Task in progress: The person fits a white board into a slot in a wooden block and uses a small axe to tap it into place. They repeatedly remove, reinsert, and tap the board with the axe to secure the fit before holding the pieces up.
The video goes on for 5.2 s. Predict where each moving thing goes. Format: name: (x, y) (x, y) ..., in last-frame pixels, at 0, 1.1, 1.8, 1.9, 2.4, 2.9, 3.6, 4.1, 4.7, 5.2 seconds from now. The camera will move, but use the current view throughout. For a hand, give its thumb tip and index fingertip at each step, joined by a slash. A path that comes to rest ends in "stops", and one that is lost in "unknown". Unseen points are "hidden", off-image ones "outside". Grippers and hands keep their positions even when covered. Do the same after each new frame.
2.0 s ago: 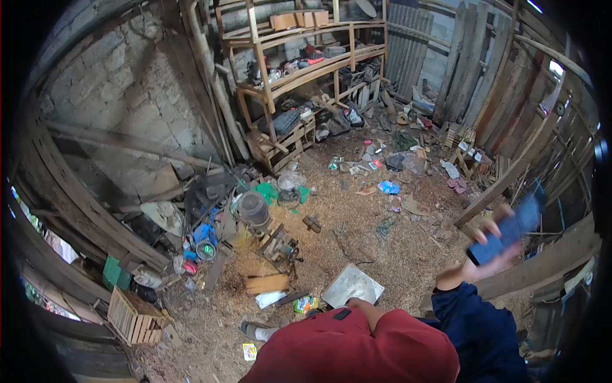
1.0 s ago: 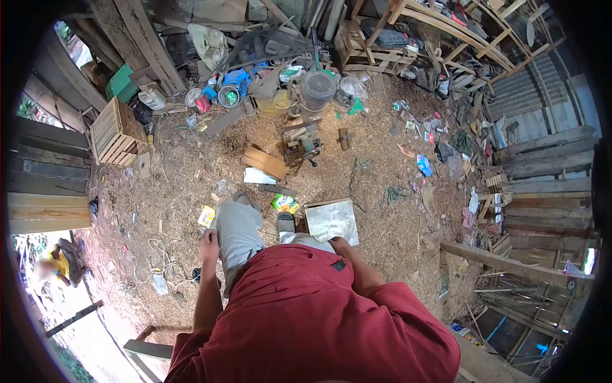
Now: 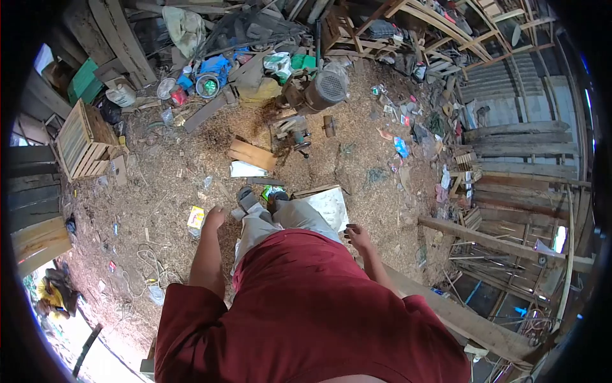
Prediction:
left hand: (225, 207)/(222, 209) (236, 226)/(235, 226) (304, 179)/(300, 176) (302, 181)/(298, 178) (277, 166)/(271, 162) (269, 176)/(262, 172) (299, 175)/(293, 167) (317, 164)/(314, 152) (287, 160)/(283, 153) (284, 158)/(279, 151)
right hand: (347, 227)/(345, 225) (359, 129)/(354, 126) (354, 136)/(352, 133) (345, 136)/(342, 133) (305, 144)/(302, 142) (295, 139)/(293, 136) (321, 151)/(315, 146) (328, 137)/(323, 129) (309, 120)/(307, 111) (304, 115)/(301, 109)

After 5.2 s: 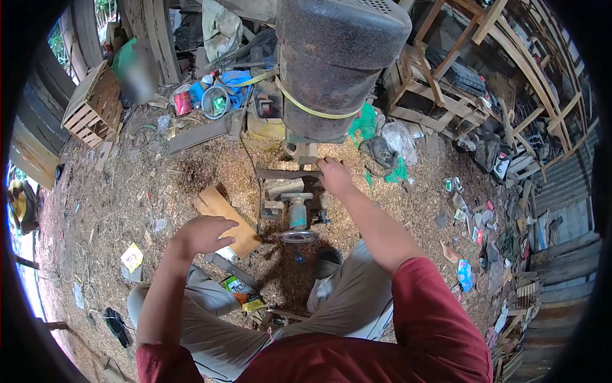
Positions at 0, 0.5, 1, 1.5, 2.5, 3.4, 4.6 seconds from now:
dark brown wooden plank: (290, 174) (333, 182) (378, 196) (359, 194) (344, 167) (297, 172) (290, 170)
left hand: (232, 241)/(234, 224) (236, 253)/(238, 236) (228, 278)/(231, 259) (225, 278)/(227, 259) (259, 215)/(258, 208) (272, 193)/(269, 181) (275, 179)/(272, 174)
right hand: (322, 179)/(320, 165) (363, 188)/(363, 177) (387, 191)/(402, 177) (374, 190)/(385, 171) (364, 161)/(371, 145) (334, 174)/(331, 164) (330, 173)/(326, 169)

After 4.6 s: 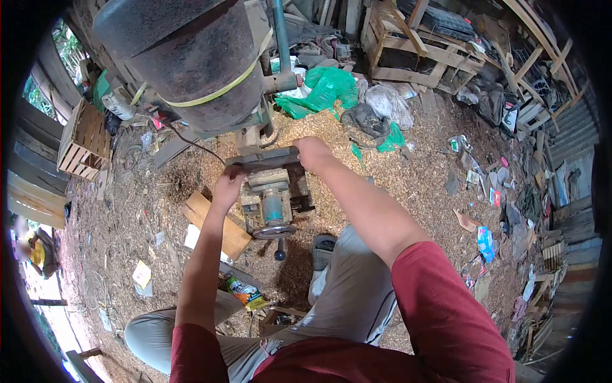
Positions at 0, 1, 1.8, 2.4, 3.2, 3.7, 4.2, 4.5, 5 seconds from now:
dark brown wooden plank: (263, 160) (261, 160) (261, 160) (265, 161) (281, 153) stops
left hand: (242, 174)/(240, 169) (248, 171)/(247, 167) (252, 179)/(252, 176) (193, 223)/(193, 215) (105, 253)/(106, 246) (98, 286)/(100, 280) (99, 295)/(96, 285) (102, 290)/(99, 282) (106, 282)/(104, 276)
right hand: (302, 155)/(298, 151) (301, 158)/(295, 153) (300, 161)/(297, 151) (301, 168)/(293, 150) (235, 225)/(213, 199) (228, 277)/(217, 258) (225, 258)/(224, 231) (224, 258)/(225, 225) (212, 253)/(220, 226)

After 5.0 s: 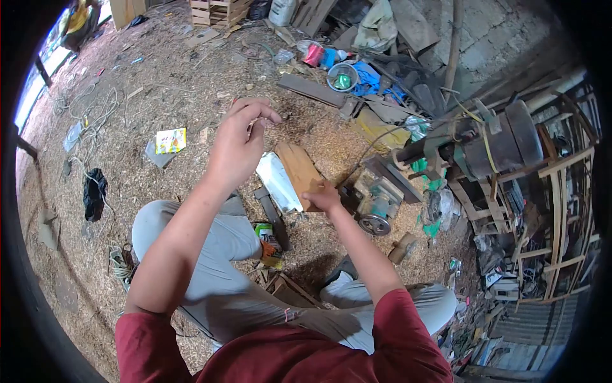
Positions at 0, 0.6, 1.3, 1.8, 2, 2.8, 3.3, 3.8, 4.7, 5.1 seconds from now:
slotted light-brown wooden block: (301, 175) (331, 196) (372, 218) (374, 210) (382, 199) (386, 174) (384, 194) (380, 200) (371, 221) (367, 235)
left hand: (259, 124)/(273, 119) (289, 181)/(307, 156) (337, 208)/(365, 200) (343, 178)/(389, 141) (354, 152)/(366, 107) (367, 117)/(387, 130) (379, 130)/(397, 142) (350, 130)/(373, 142) (351, 158)/(386, 172) (389, 199)/(384, 193)
right hand: (302, 196)/(318, 182) (353, 214)/(354, 205) (403, 267)/(408, 222) (400, 236)/(396, 221) (407, 232)/(416, 217) (426, 229)/(441, 208) (420, 244)/(439, 216) (424, 246)/(435, 225) (404, 246)/(413, 221) (402, 240)/(385, 239)

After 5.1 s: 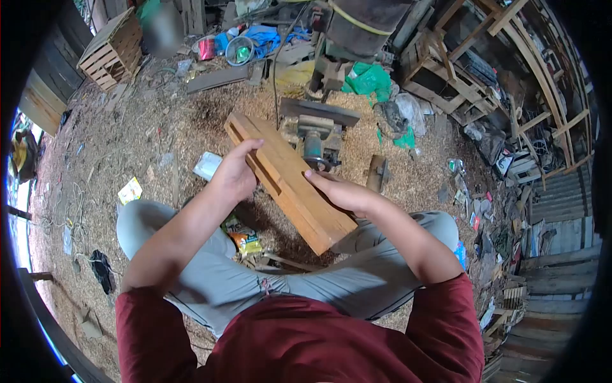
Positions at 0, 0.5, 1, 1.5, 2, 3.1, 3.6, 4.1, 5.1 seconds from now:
slotted light-brown wooden block: (288, 182) (259, 167) (246, 162) (245, 160) (224, 136) (159, 189) (168, 185) (181, 187) (245, 198)
white board: (209, 165) (209, 165) (209, 165) (209, 165) (209, 165) (217, 171) (232, 177) (234, 128) (289, 163)
left hand: (260, 138)/(266, 133) (240, 136)/(222, 125) (226, 135)/(217, 130) (231, 136)/(211, 125) (195, 117)/(184, 114) (130, 164)/(129, 171) (148, 157)/(134, 166) (163, 166)/(141, 163) (244, 188)/(217, 178)
right hand: (305, 171)/(305, 178) (294, 178)/(299, 172) (294, 212)/(296, 168) (296, 207)/(294, 171) (260, 181)/(264, 148) (239, 193)/(240, 169) (254, 191)/(254, 175) (301, 141)/(287, 130) (324, 155)/(325, 148)

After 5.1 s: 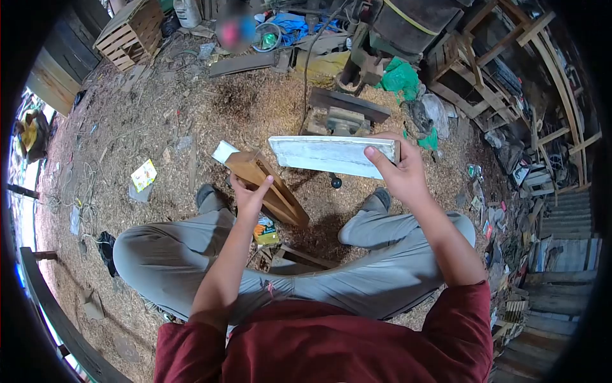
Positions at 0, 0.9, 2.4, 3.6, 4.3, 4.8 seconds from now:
slotted light-brown wooden block: (269, 189) (267, 195) (267, 201) (274, 210) stops
white board: (332, 156) (317, 178) (324, 178) (312, 189) (311, 190) (307, 193)
left hand: (270, 178)/(240, 166) (268, 187)/(234, 156) (242, 194)/(235, 174) (249, 186)/(253, 177) stops
right hand: (366, 151)/(366, 144) (347, 173)/(347, 163) (349, 175)/(347, 164) (337, 184)/(335, 176) (338, 187)/(336, 178) (333, 191)/(332, 181)

